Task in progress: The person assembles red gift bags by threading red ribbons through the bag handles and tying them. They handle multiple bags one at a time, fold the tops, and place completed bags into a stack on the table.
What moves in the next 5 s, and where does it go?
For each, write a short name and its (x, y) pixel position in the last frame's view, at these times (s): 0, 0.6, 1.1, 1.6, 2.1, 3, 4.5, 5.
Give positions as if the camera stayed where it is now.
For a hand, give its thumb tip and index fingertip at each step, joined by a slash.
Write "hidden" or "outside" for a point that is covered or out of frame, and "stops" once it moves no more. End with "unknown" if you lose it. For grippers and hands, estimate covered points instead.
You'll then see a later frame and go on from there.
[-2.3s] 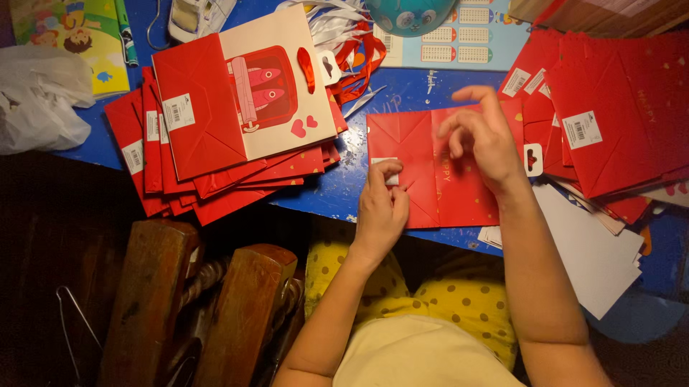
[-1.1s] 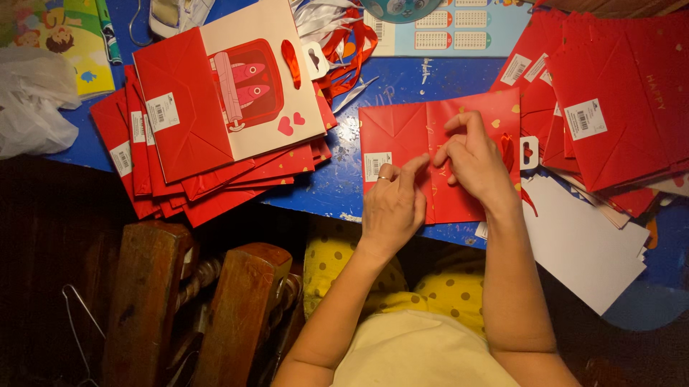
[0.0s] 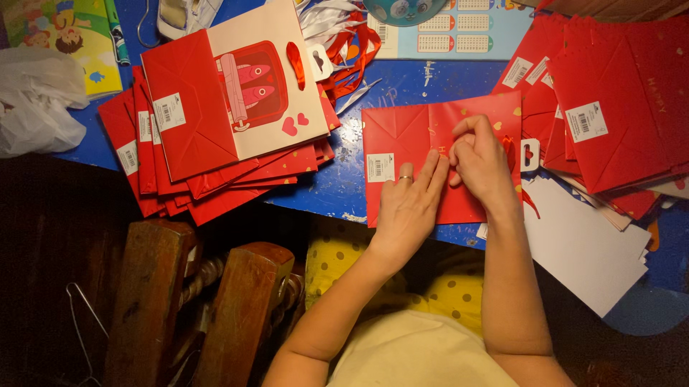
left hand: (429, 193)/(439, 155) (430, 200)/(443, 187) (427, 192)/(439, 156) (435, 196)/(446, 169) (437, 192)/(431, 180) (437, 194)/(432, 179) (422, 209)/(423, 189) (428, 204)/(405, 166)
right hand: (464, 144)/(458, 134) (461, 143)/(457, 131) (460, 142)/(452, 137) (457, 148)/(446, 144) (444, 187)/(436, 164) (446, 182)/(438, 168) (456, 193)/(456, 169) (490, 202)/(536, 163)

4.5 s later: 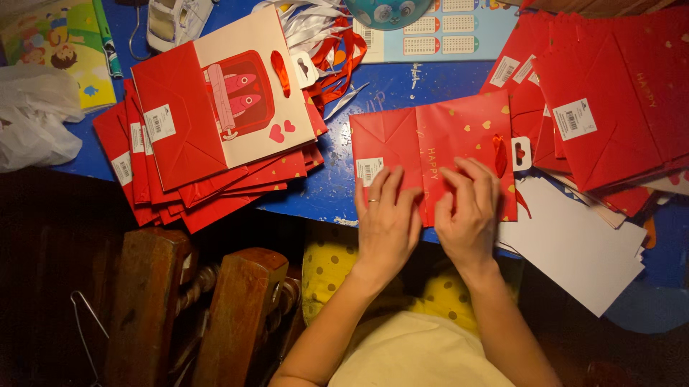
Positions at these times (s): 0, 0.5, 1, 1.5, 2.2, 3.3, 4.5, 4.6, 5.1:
red gift bag with gold hearts: (433, 161) (433, 162) (452, 159) (257, 95) (254, 103) stops
red gift bag with gold hearts: (624, 100) (624, 100) (624, 100) (624, 100) (624, 100) (624, 100) (627, 99) (631, 98) (547, 133)
red gift bag with gold hearts: hidden hidden hidden hidden hidden hidden outside outside (618, 113)
left hand: (416, 211)/(416, 191) (422, 205)/(397, 168) (422, 212)/(406, 184) (413, 254)/(407, 255) (452, 223)/(450, 191) (556, 198)/(586, 160) (541, 166)/(570, 143) (542, 161)/(571, 142) (453, 178)/(471, 168)
right hand: (448, 193)/(447, 169) (484, 201)/(528, 161) (528, 207)/(524, 195) (400, 163)/(385, 128) (453, 212)/(456, 187) (574, 199)/(596, 173) (560, 189)/(618, 156) (570, 191)/(634, 162) (585, 200)/(618, 181)

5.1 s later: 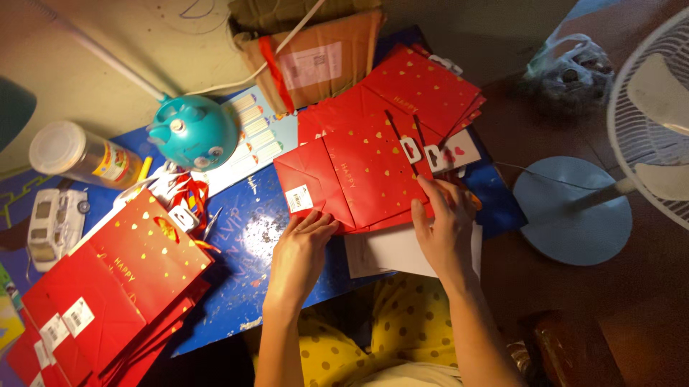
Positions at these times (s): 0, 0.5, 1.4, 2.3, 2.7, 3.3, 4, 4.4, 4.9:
red gift bag with gold hearts: (350, 177) (316, 197) (299, 201) (245, 229) (233, 229) (240, 220) (243, 218) (236, 224) (230, 237)
red gift bag with gold hearts: (401, 134) (395, 170) (395, 170) (395, 170) (395, 170) (388, 144) (394, 138) stops
white cardboard insert: (407, 247) (407, 247) (407, 247) (407, 247) (407, 247) (407, 247) (405, 244) (385, 258) (243, 322)
left hand: (322, 238)/(333, 223) (360, 218)/(347, 199) (332, 249)/(328, 236) (256, 303)/(248, 289) (246, 265)/(241, 245) (258, 269)/(255, 254) (266, 274)/(263, 257) (241, 254)/(235, 238) (200, 238)/(193, 222)
right hand: (414, 203)/(422, 179) (379, 231)/(375, 213) (367, 242)/(361, 239) (300, 245)/(285, 230) (340, 263)/(330, 260) (376, 201)/(379, 171) (412, 244)/(431, 208) (461, 222)/(464, 210) (332, 240)/(335, 228)

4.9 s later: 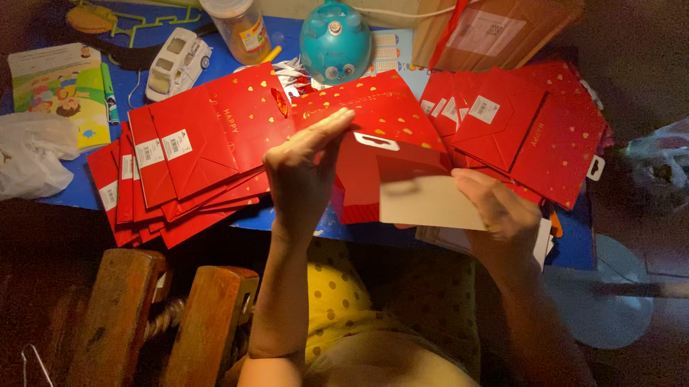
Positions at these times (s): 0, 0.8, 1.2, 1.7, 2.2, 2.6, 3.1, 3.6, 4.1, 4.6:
red gift bag with gold hearts: (371, 140) (402, 156) (391, 154) (396, 161) (374, 137) (388, 143) (389, 167) (389, 166) (360, 160) (423, 169)
left hand: (344, 128)/(350, 109) (372, 138)/(381, 119) (336, 85)/(340, 73) (343, 114)/(348, 103) (332, 119)/(315, 82) (363, 206)/(297, 126) (346, 177)/(335, 168) (337, 176)/(326, 163) (336, 188)/(315, 164) (407, 234)/(411, 216)
right hand: (455, 187)/(463, 178) (407, 160)/(412, 155) (352, 135)/(356, 127) (363, 165)/(366, 151) (391, 189)/(386, 157) (416, 175)/(480, 105) (437, 167)/(440, 154) (417, 168)/(434, 140) (403, 180)/(415, 148) (421, 233)/(423, 196)

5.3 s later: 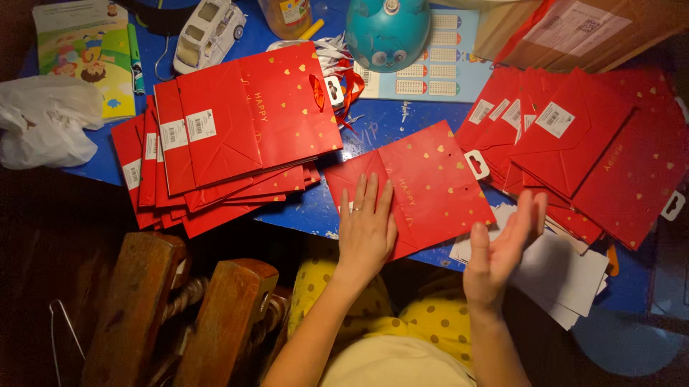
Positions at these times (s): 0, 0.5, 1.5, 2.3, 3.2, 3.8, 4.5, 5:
red gift bag with gold hearts: (409, 191) (394, 203) (368, 217) (352, 210) stops
red satin ribbon: hidden (357, 91) (498, 186) (501, 184) (499, 213) (499, 216) (401, 227) (402, 229)
red satin ribbon: hidden (352, 106) (404, 151) (429, 161) (442, 168) stops
left hand: (392, 217)/(389, 182) (380, 230)/(375, 194) (446, 227)/(418, 181) (411, 228)/(407, 214) (391, 232)/(397, 226) (396, 235)/(396, 232) (325, 198)/(328, 193) (339, 188)/(344, 181)
right hand: (479, 221)/(532, 189) (357, 108)/(350, 94) (411, 156)/(413, 153) (465, 202)/(467, 192) (407, 235)/(413, 232) (408, 231)/(419, 227) (416, 228)/(423, 216) (403, 235)/(407, 227)

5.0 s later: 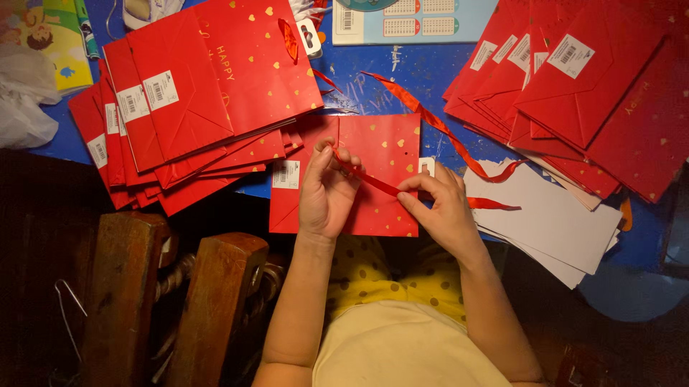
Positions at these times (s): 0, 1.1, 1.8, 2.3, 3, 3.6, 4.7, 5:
red gift bag with gold hearts: (344, 175) (344, 176) (345, 176) (344, 175) (343, 173) (358, 181) (360, 184) (367, 181)
red satin ribbon: (396, 192) (393, 200) (388, 179) (401, 175) (403, 178) (408, 199) (421, 195) (425, 193)
left hand: (326, 153)/(330, 144) (396, 153)/(397, 156) (385, 133)/(398, 137) (392, 147)/(396, 141) (412, 192)/(398, 159) (404, 226)/(408, 194) (400, 219)/(401, 189) (429, 223)/(436, 205)
right hand: (399, 199)/(402, 190) (427, 167)/(409, 152) (422, 162)/(419, 152) (452, 136)/(452, 140) (468, 141)/(468, 137) (421, 217)/(415, 209) (468, 210)/(461, 184) (454, 203)/(438, 175)

